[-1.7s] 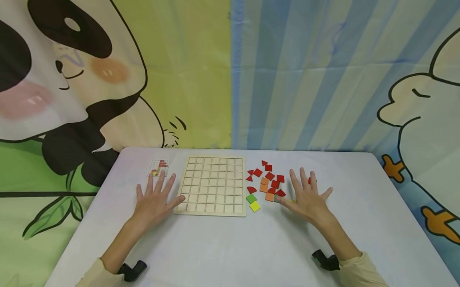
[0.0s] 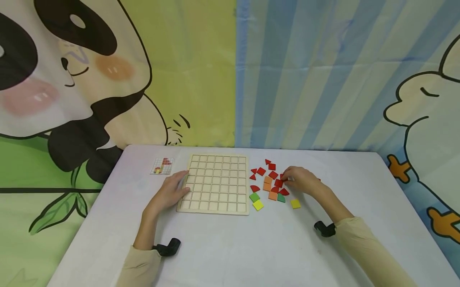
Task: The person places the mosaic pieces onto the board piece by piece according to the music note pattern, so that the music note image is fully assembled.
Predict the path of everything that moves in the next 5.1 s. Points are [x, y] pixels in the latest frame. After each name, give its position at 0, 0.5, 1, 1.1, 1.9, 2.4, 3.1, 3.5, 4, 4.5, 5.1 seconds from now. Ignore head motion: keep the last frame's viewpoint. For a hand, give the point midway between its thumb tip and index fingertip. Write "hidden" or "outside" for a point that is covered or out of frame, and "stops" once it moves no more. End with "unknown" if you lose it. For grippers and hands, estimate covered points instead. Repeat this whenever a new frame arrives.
red square tile: [283, 177] [283, 176] [283, 176] [283, 177] [283, 176] [283, 177] [283, 176] [283, 177] [268, 161] [231, 156] [227, 155]
left hand: [185, 180] [187, 183] [192, 189] [192, 188] [192, 186] [191, 185] [191, 183] [190, 187] [191, 186] [191, 183] [192, 172]
right hand: [282, 184] [282, 182] [281, 179] [281, 179] [281, 180] [281, 180] [281, 180] [281, 180] [265, 164] [228, 159] [222, 157]

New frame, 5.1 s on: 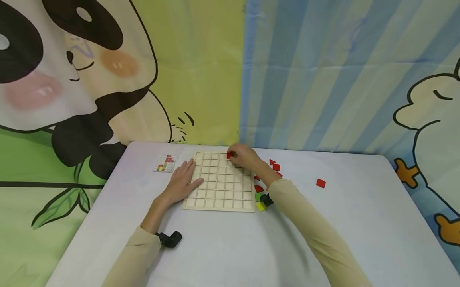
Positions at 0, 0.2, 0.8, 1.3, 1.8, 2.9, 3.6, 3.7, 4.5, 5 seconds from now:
red square tile: [276, 167] [276, 167] [276, 167] [276, 167] [276, 167] [277, 167] [278, 165] [278, 163] [222, 163] [222, 163]
right hand: [226, 157] [224, 156] [219, 159] [218, 158] [263, 166] [276, 171] [275, 169] [273, 167] [221, 167] [222, 168]

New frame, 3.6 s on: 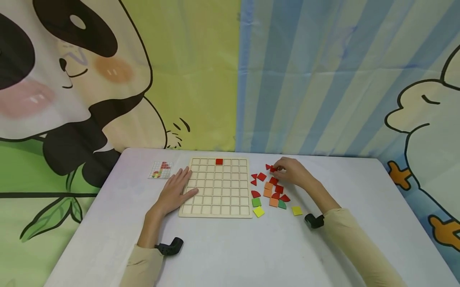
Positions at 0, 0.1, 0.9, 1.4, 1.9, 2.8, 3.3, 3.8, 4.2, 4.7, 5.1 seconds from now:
red square tile: [274, 169] [274, 167] [218, 168] stops
red square tile: [274, 180] [274, 180] [274, 180] [274, 180] [274, 180] [274, 181] [274, 179] [274, 176] [250, 173] [228, 166] [227, 167]
right hand: [271, 174] [269, 172] [217, 172] [219, 173] [225, 169] [273, 185] [272, 184] [271, 182] [247, 177] [224, 171] [223, 172]

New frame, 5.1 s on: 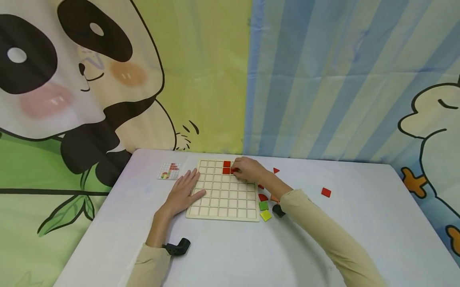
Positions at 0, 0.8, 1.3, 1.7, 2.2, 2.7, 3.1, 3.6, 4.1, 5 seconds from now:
red square tile: [326, 192] [326, 192] [326, 192] [326, 192] [326, 192] [326, 191] [327, 191] [328, 189] [328, 189] [247, 181]
right hand: [230, 174] [234, 187] [259, 226] [276, 213] [313, 187] [324, 196] [326, 196] [329, 195] [328, 194] [245, 184]

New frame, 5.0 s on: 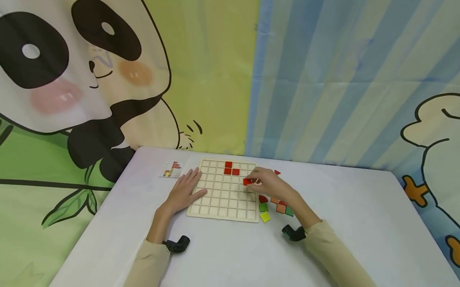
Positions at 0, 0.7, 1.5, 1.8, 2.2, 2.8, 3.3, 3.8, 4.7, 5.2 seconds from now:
red square tile: [248, 182] [227, 178] stops
red square tile: [287, 196] [287, 196] [287, 196] [287, 196] [287, 196] [287, 196] [286, 194] [279, 186] [235, 179] [235, 179]
right hand: [246, 185] [226, 184] [226, 182] [228, 184] [251, 192] [285, 196] [285, 200] [275, 191] [232, 182] [233, 181]

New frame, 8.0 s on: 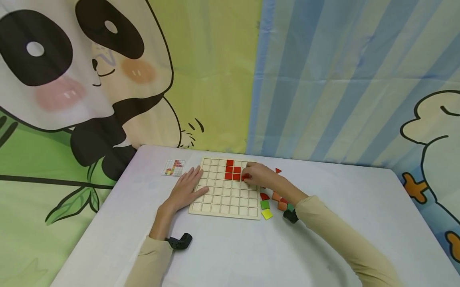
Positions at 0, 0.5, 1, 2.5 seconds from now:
right hand: [242, 182] [241, 182] [243, 185] [281, 212]

